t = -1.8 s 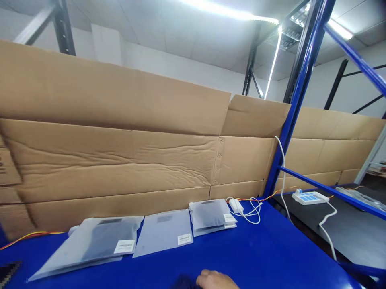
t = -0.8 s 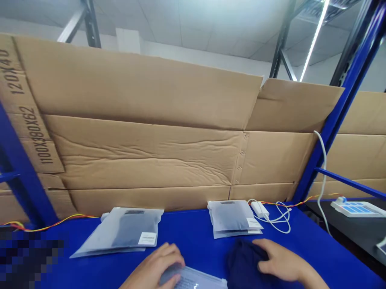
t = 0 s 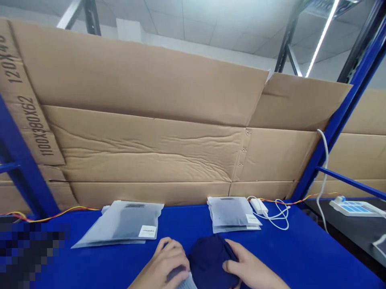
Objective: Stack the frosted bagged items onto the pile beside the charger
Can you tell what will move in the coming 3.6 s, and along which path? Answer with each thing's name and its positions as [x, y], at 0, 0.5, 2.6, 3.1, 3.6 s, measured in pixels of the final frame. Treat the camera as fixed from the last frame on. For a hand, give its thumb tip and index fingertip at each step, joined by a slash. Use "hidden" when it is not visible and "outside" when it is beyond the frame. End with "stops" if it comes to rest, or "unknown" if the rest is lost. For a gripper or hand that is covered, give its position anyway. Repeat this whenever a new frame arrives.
frosted zip bag: [183, 281] [185, 280] [175, 277] [177, 271] [180, 266]
navy fabric item: [212, 262] [209, 268] [189, 278] hidden hidden
left hand: [189, 271]/[188, 279] [189, 264]/[190, 273] [184, 250]/[170, 264] unknown
right hand: [222, 269]/[212, 245] outside/[207, 254] outside/[193, 287] unknown

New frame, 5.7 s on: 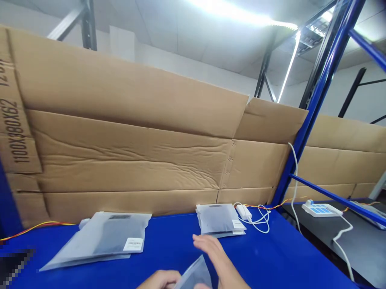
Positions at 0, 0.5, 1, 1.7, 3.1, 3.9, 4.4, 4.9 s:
frosted zip bag: [195, 277] [188, 244] [215, 214] [223, 209] stops
frosted zip bag: [104, 238] [104, 238] [104, 238] [104, 238] [104, 238] [111, 237] [184, 281] [178, 283]
right hand: [192, 284]/[189, 252] [219, 243]/[198, 223] [214, 234]/[215, 211] [183, 288]/[177, 259] [186, 288]/[177, 258] [189, 285]/[180, 258] [192, 262]/[187, 258] [182, 284]/[180, 262]

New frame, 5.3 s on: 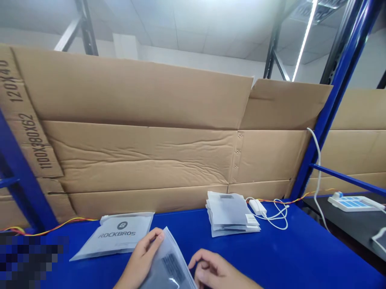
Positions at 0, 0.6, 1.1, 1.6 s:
frosted zip bag: [169, 267] [178, 274] [185, 277] [179, 267]
navy fabric item: hidden hidden [206, 270] [227, 227]
left hand: [166, 234]/[165, 245] [176, 244]/[177, 253] [186, 257]/[184, 270] [165, 278]/[176, 251]
right hand: [194, 285]/[187, 271] [195, 288]/[191, 266] [209, 274]/[206, 263] [236, 217]/[237, 215]

